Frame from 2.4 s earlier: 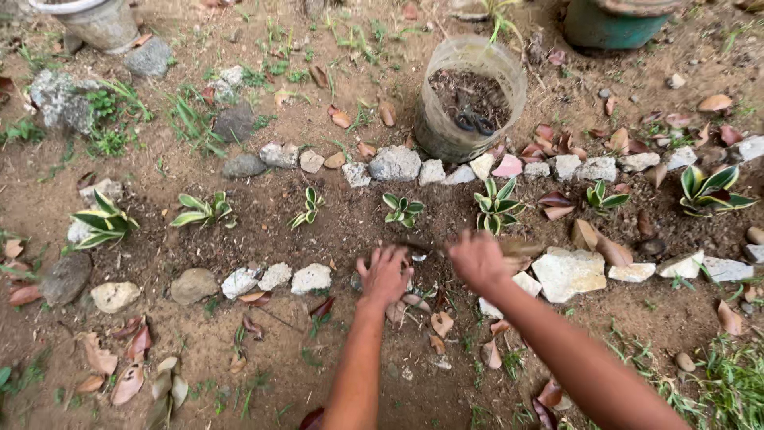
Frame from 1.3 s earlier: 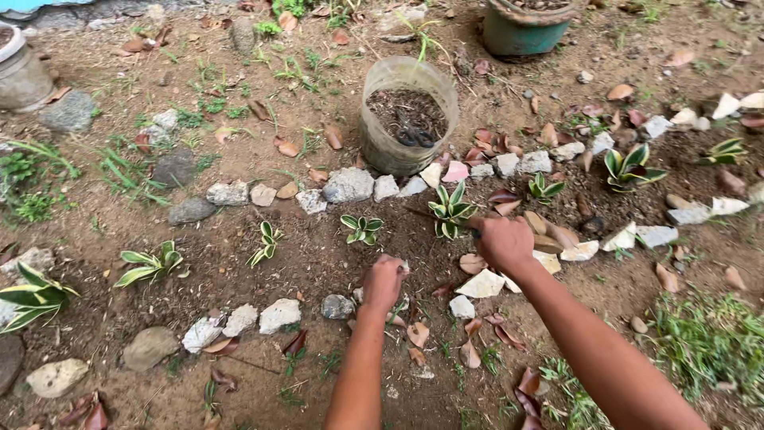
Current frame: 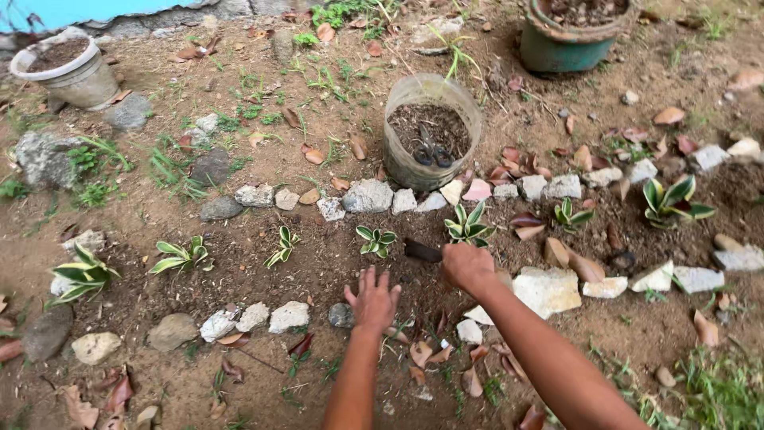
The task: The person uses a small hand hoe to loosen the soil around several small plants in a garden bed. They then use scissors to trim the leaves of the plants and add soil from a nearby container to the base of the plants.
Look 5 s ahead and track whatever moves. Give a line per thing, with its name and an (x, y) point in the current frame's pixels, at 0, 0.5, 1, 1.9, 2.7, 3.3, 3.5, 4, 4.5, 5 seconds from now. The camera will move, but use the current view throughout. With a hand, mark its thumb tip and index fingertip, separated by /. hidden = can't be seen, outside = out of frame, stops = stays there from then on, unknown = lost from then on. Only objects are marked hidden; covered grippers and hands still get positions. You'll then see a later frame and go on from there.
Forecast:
wooden-handled garden knife with dark blade: (460, 262) (462, 247) (445, 244) (435, 272) stops
black-handled scissors: (429, 148) (429, 148) (429, 148) (429, 148) (464, 141) (455, 131) (458, 134) stops
left hand: (398, 287)/(386, 271) (387, 274)/(374, 267) (357, 256)/(355, 234) (367, 219)/(358, 207) (362, 218)/(359, 213) (379, 203)/(375, 196) (405, 163)/(404, 156) (443, 179)/(427, 147) (427, 145)/(423, 142) (357, 160)/(355, 156)
right hand: (452, 265)/(456, 263) (452, 252)/(454, 254) (450, 248)/(441, 237) (414, 130)/(408, 127) (422, 151)/(409, 145) (449, 114)/(444, 102) (440, 123)/(435, 110) (491, 106)/(487, 95) (510, 119)/(507, 107) (442, 154)/(436, 144)

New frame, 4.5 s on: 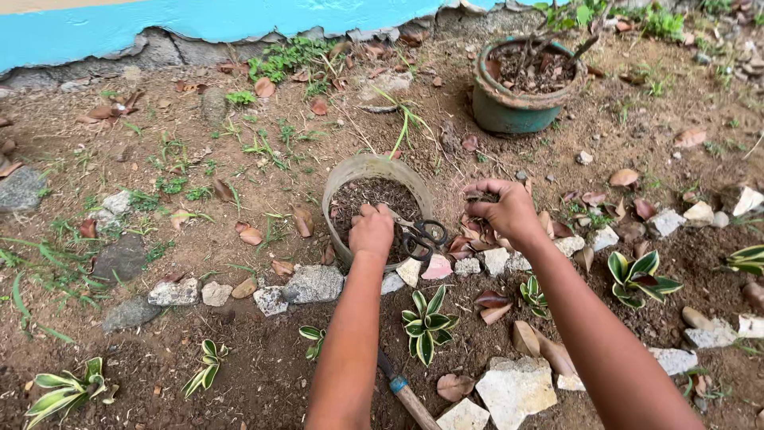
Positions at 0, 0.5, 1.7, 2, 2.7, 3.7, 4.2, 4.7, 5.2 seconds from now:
wooden-handled garden knife with dark blade: (396, 382) (396, 382) (396, 382) (396, 382) (389, 383) (357, 401) (357, 396) (343, 345) (351, 311)
left hand: (380, 221)/(376, 217) (293, 262)/(291, 255) (290, 352)/(302, 331) (287, 342)/(300, 313) (277, 370)/(284, 329) (259, 393)/(255, 369) (266, 372)/(264, 357) (281, 367)/(270, 351) (280, 345)/(283, 307)
right hand: (468, 209)/(464, 194) (392, 262)/(386, 249) (367, 332)/(351, 324) (346, 305)/(336, 300) (382, 370)/(402, 348) (354, 392)/(364, 394) (353, 381)/(369, 385) (332, 337)/(333, 328) (354, 312)/(355, 313)

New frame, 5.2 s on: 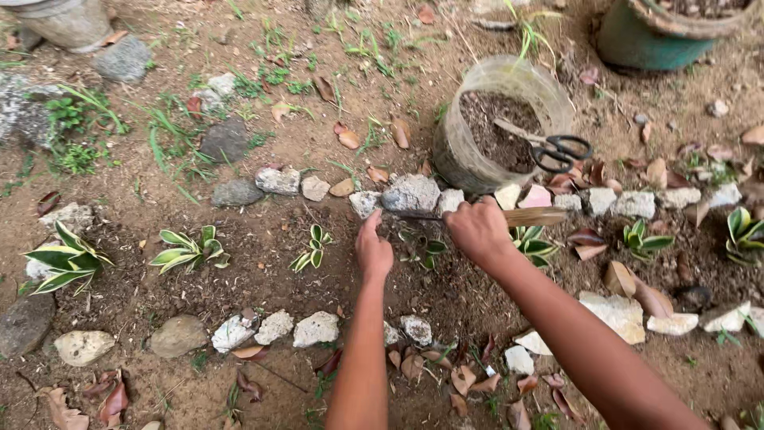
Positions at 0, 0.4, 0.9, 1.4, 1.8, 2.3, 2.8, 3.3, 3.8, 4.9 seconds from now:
wooden-handled garden knife with dark blade: (470, 217) (520, 233) (499, 238) (528, 271) (530, 298) (528, 309) (482, 301) (460, 297) (490, 261) (521, 247)
left hand: (376, 249)/(378, 215) (385, 219)/(384, 216) (402, 224)/(392, 218) (396, 235)/(387, 236) (393, 252)/(389, 253) (380, 261)/(380, 261) (365, 263)/(366, 266) (356, 261)/(357, 262) (381, 261)/(382, 261) (396, 252)/(395, 255)
right hand: (462, 224)/(459, 226) (499, 225)/(503, 233) (483, 235)/(486, 234) (506, 264)/(512, 264) (509, 282)/(513, 285) (514, 309)/(497, 303) (468, 303)/(447, 295) (451, 302)/(428, 294) (480, 267)/(484, 268) (506, 259)/(508, 260)

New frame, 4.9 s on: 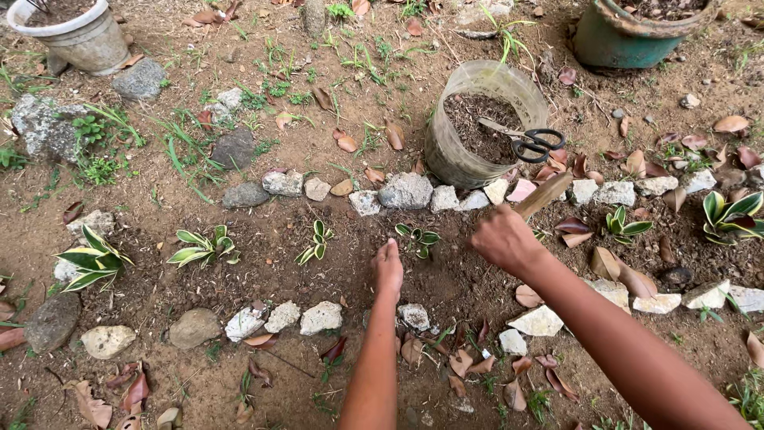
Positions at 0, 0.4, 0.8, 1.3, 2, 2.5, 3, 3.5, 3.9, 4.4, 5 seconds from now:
wooden-handled garden knife with dark blade: (501, 227) (489, 250) (525, 255) (521, 255) (500, 220) (524, 248) (527, 274) (531, 292) (511, 277) (472, 275) (435, 289)
left hand: (391, 242)/(392, 246) (388, 243)/(390, 247) (379, 240)/(380, 243) (377, 231)/(376, 235) (394, 207)/(396, 224) (391, 225)/(380, 226) (386, 240)/(379, 241) (386, 248)/(384, 257) (378, 237)/(376, 240) (353, 247)/(357, 251) (345, 249)/(350, 252)
right hand: (489, 240)/(491, 241) (477, 254)/(477, 258) (505, 257)/(511, 259) (500, 247)/(502, 252) (481, 220)/(481, 227) (504, 239)/(503, 239) (505, 261)/(508, 265) (507, 280)/(510, 282) (494, 274)/(480, 272) (458, 274)/(445, 266) (425, 284)/(412, 273)

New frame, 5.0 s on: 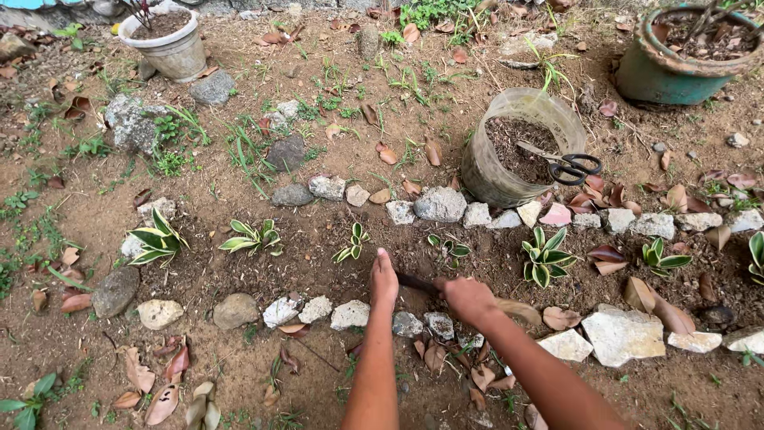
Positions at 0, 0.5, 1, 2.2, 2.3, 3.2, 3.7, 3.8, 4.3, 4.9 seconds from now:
wooden-handled garden knife with dark blade: (463, 295) (511, 288) (524, 255) (526, 251) (519, 240) (518, 253) (496, 220) (514, 225) (547, 272) (546, 302)
left hand: (380, 248)/(382, 254) (402, 244)/(408, 246) (413, 250)/(408, 253) (400, 242)/(390, 243) (405, 240)/(402, 241) (432, 219)/(428, 221) (429, 215)/(428, 220) (420, 215)/(417, 218) (418, 233)/(412, 236) (419, 251)/(417, 259)
right hand: (454, 289)/(441, 278) (495, 289)/(502, 296) (516, 268)/(511, 265) (518, 262)/(521, 262) (514, 255)/(515, 250) (501, 250)/(505, 255) (480, 228)/(479, 225) (499, 227)/(502, 231) (528, 263)/(528, 260) (516, 294)/(523, 295)

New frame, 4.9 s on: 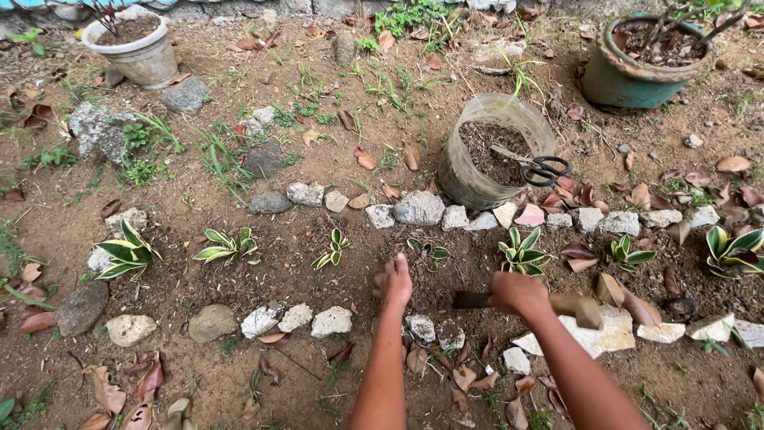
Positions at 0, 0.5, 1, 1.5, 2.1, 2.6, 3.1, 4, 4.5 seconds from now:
wooden-handled garden knife with dark blade: (521, 301) (494, 293) (464, 296) (460, 302) (564, 241) (641, 246) (618, 260) (597, 242) (615, 242)
left hand: (398, 256)/(396, 264) (380, 251)/(381, 253) (363, 261)/(365, 266) (360, 264)/(366, 267) (444, 246)/(437, 238) (478, 243)/(470, 235) (490, 265)/(472, 255) (494, 223)/(491, 230) (499, 219)/(499, 239)
right hand: (492, 295)/(499, 296) (473, 293)/(468, 295) (454, 296)/(439, 293) (449, 297)/(439, 295) (544, 237)/(536, 232) (609, 237)/(600, 229) (597, 250)/(578, 242) (583, 235)/(563, 231) (592, 238)/(579, 237)

